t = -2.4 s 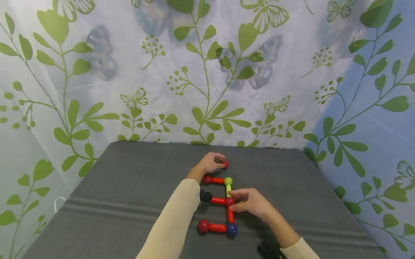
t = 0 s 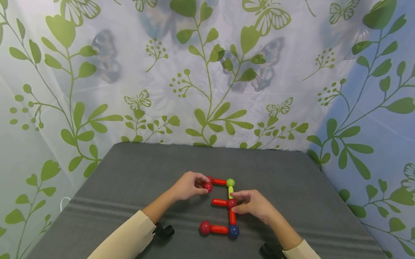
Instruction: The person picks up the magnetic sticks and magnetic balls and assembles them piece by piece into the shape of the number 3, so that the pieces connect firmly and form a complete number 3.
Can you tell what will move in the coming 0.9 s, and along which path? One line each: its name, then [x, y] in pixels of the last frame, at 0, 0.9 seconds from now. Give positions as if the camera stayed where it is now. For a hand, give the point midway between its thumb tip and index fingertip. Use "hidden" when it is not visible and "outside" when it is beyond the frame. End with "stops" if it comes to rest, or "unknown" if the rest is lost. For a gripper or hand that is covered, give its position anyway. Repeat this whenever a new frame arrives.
red magnetic ball: [208, 187] [207, 201]
left hand: [211, 189] [210, 202]

